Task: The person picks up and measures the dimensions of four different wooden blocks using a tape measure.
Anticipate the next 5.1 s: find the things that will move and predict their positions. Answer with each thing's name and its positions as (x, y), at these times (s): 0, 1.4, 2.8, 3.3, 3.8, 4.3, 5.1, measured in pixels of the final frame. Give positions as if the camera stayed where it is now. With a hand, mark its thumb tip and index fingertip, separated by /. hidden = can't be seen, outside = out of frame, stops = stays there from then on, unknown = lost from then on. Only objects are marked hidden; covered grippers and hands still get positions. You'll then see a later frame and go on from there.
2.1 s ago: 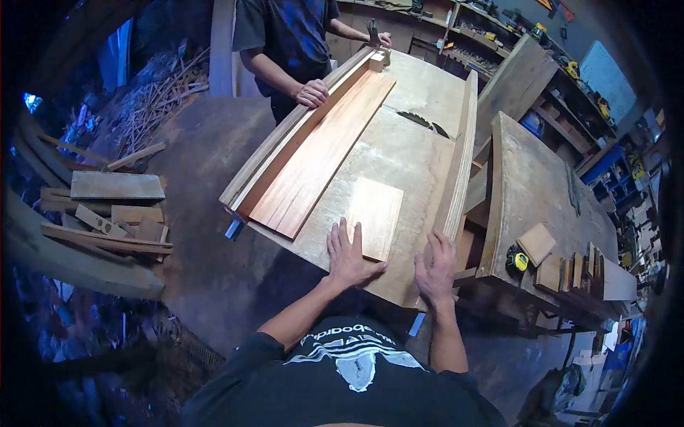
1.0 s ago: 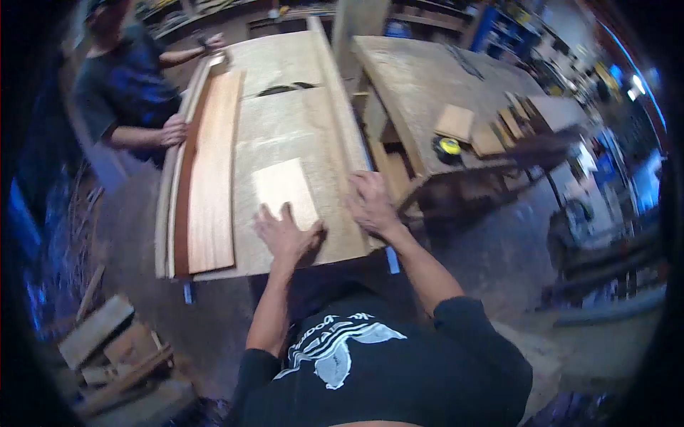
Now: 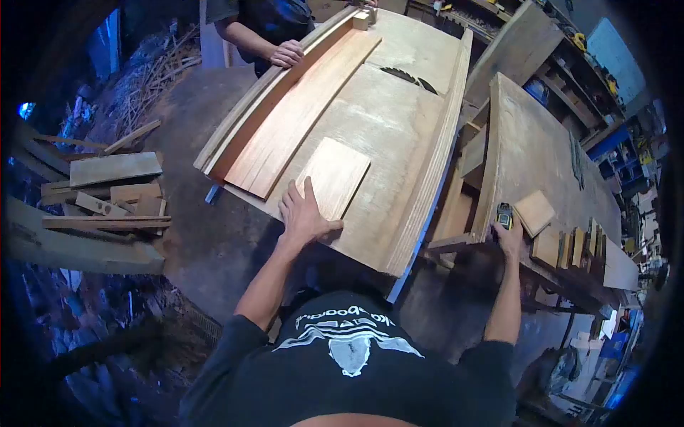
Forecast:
long rectangular wooden block: (332, 179) (321, 173) (357, 168) (359, 167) (364, 170) stops
yellow and black tape measure: (504, 217) (446, 246) (452, 273) (452, 279) (454, 286) (454, 291) (454, 296)
left hand: (337, 223)/(304, 178) (322, 209)/(288, 173) (354, 218)/(330, 177) (355, 219)/(329, 182) stops
right hand: (495, 224)/(505, 213) (435, 257)/(446, 228) (440, 282)/(454, 255) (441, 289)/(449, 264) (441, 292)/(448, 269) (441, 296)/(443, 274) (444, 297)/(439, 279)

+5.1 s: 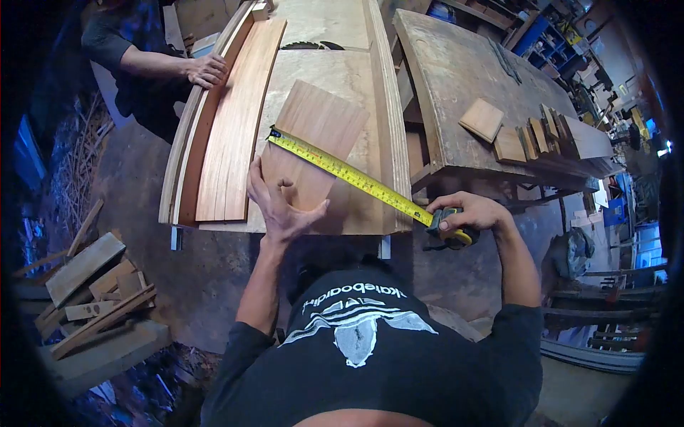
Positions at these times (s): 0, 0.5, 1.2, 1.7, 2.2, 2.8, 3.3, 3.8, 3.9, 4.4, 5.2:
long rectangular wooden block: (311, 144) (312, 144) (311, 143) (311, 141) (267, 143) (291, 149) (463, 152) (481, 96) (457, 69) (488, 170) (465, 182)
yellow and black tape measure: (451, 226) (452, 225) (452, 227) (449, 222) (443, 201) (468, 215) (501, 191) (518, 141) (517, 141) (520, 146) (520, 146)
small squarish wooden block: (482, 120) (482, 120) (482, 120) (482, 120) (482, 120) (482, 120) (482, 120) (482, 120) (482, 120) (482, 120) (472, 135)
left hand: (324, 200)/(286, 178) (324, 200)/(287, 181) (323, 199)/(287, 180) (323, 199)/(285, 179) (291, 192)/(251, 180) (309, 203)/(265, 176) (484, 203)/(452, 185) (520, 186)/(464, 126) (504, 188)/(441, 122) (487, 207)/(485, 173) (471, 241)/(462, 203)
right hand: (443, 231)/(429, 217) (442, 229)/(428, 216) (443, 228)/(428, 217) (443, 228)/(428, 216) (433, 215)/(437, 181) (464, 210)/(471, 196) (515, 178)/(511, 173) (513, 144)/(524, 130) (512, 143)/(522, 130) (486, 144)/(478, 147) (489, 151)/(482, 152)

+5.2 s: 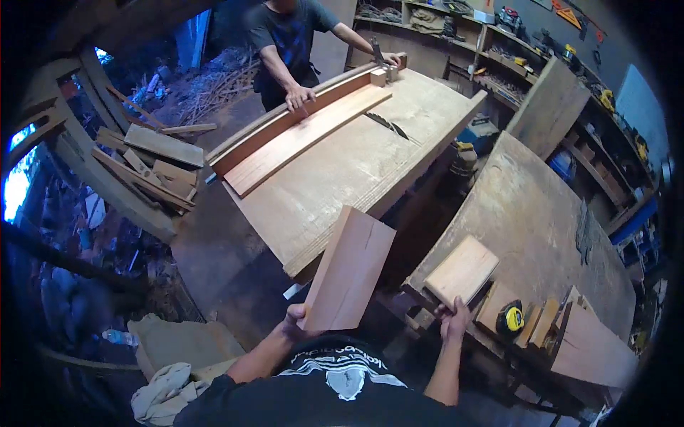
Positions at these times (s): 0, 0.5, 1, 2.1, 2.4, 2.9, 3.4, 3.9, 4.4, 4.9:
long rectangular wooden block: (348, 270) (330, 266) (268, 251) (213, 291) (215, 325) (197, 312) (206, 302) (196, 260) (389, 267) (446, 270)
small squarish wooden block: (462, 272) (448, 280) (404, 292) (335, 301) (324, 277) hidden hidden hidden hidden hidden
left hand: (293, 304)/(338, 288) (282, 305)/(335, 280) (229, 298)/(267, 269) (194, 300)/(215, 297) (199, 322)/(212, 324) (186, 314)/(197, 317) (186, 305)/(202, 304) (182, 285)/(197, 273) (381, 327)/(367, 281) (449, 303)/(434, 290)
right hand: (460, 296)/(455, 294) (444, 305)/(439, 302) (407, 323)/(404, 325) (334, 315)/(334, 320) (315, 286)/(314, 289) (321, 258)/(319, 259) (330, 287)/(335, 283) (403, 334)/(418, 327) (478, 314)/(493, 305) (472, 323)/(476, 311)

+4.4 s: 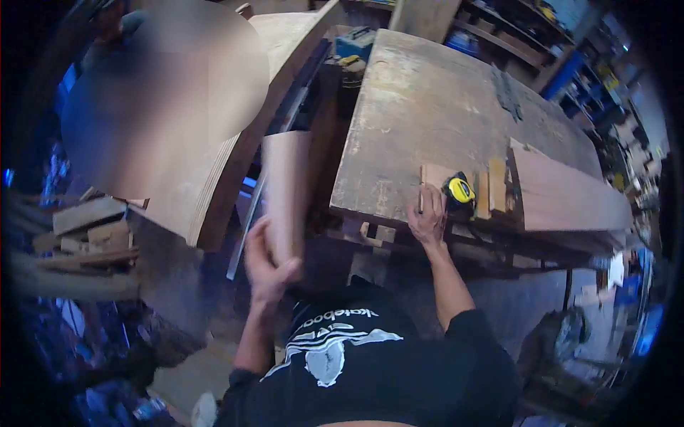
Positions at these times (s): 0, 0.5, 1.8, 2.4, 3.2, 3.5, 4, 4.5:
long rectangular wooden block: (285, 195) (360, 174) (369, 181) stops
left hand: (297, 259)/(267, 220) (375, 204)/(356, 199) (311, 283)/(284, 280) (280, 324)/(266, 327) (285, 330)/(273, 335) (286, 330)/(275, 336) (288, 329)/(276, 334) (295, 334)/(283, 338)
right hand: (416, 202)/(427, 187) (418, 215)/(416, 201) (414, 215)/(412, 205) (415, 217)/(410, 205) (414, 216)/(412, 204) stops

